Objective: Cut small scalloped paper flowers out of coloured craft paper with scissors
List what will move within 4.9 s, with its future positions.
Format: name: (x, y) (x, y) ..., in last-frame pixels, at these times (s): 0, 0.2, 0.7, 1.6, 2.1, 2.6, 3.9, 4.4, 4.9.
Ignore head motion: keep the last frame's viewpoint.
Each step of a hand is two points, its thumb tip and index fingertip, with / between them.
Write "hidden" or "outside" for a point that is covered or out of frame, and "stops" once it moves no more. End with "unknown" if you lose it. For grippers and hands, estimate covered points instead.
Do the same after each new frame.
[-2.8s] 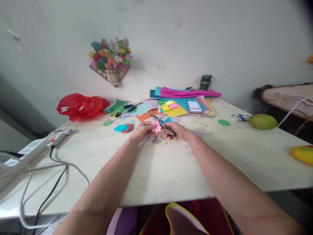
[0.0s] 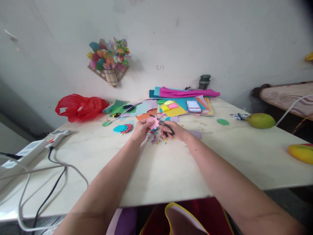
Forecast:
black-handled scissors: (164, 125) (164, 125) (163, 124) (166, 118) (167, 117) (165, 119) (165, 126) stops
left hand: (155, 122)/(151, 124) (155, 122)/(150, 125) (156, 122)/(151, 124) (158, 126)/(155, 128) (160, 130)/(157, 128) (158, 125)/(155, 126) (154, 121)/(152, 122) stops
right hand: (158, 126)/(161, 130) (158, 127)/(161, 130) (158, 127)/(161, 130) (161, 124)/(163, 120) (161, 125)/(164, 119) (159, 126)/(162, 120) (160, 131)/(165, 133) stops

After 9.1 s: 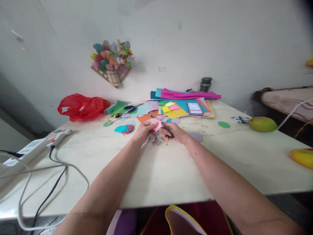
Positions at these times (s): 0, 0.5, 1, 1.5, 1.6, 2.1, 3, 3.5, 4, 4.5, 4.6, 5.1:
black-handled scissors: (164, 128) (164, 127) (164, 127) (166, 128) (166, 126) (168, 121) (167, 123) (167, 126) stops
pink paper flower: (156, 124) (156, 123) (156, 123) (156, 124) (156, 125) (161, 132) (156, 121) (155, 121) stops
left hand: (158, 124)/(156, 128) (157, 121)/(157, 125) (157, 121)/(157, 126) (157, 122)/(155, 125) (158, 123)/(155, 126) (163, 131)/(158, 131) (157, 123)/(154, 124) (156, 122)/(154, 123) stops
right hand: (157, 133)/(162, 132) (158, 131)/(162, 132) (158, 132)/(161, 132) (160, 130)/(163, 132) (161, 129)/(164, 131) (163, 127)/(164, 122) (163, 127)/(164, 127) (162, 130)/(166, 132) stops

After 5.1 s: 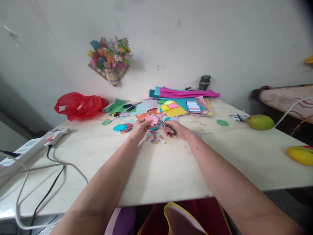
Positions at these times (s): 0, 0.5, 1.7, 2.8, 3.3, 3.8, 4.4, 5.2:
pink paper flower: (152, 119) (151, 119) (150, 119) (150, 119) (150, 119) (151, 120) (153, 124) (158, 123)

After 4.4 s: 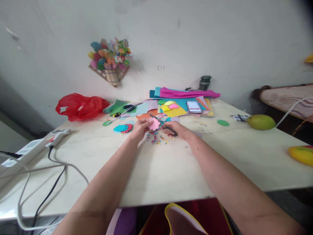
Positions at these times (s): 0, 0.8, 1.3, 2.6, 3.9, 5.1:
black-handled scissors: (165, 127) (165, 127) (165, 127) (165, 128) (165, 127) (159, 136)

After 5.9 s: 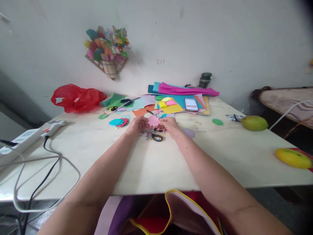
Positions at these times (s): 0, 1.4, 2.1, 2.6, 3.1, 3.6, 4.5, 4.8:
pink paper flower: (154, 121) (150, 118) (119, 121) stops
lavender paper cutout: (171, 116) (171, 116) (171, 116) (171, 116) (171, 116) (171, 116) (165, 114) (164, 115)
left hand: (147, 115)/(148, 121) (149, 122)/(147, 123) (114, 120)/(110, 123) unknown
right hand: (157, 122)/(158, 123) (158, 121)/(157, 123) (158, 122)/(157, 125) (166, 121)/(165, 117) (175, 120)/(173, 115) (165, 122)/(162, 122) (166, 116)/(165, 112) (166, 117)/(165, 112)

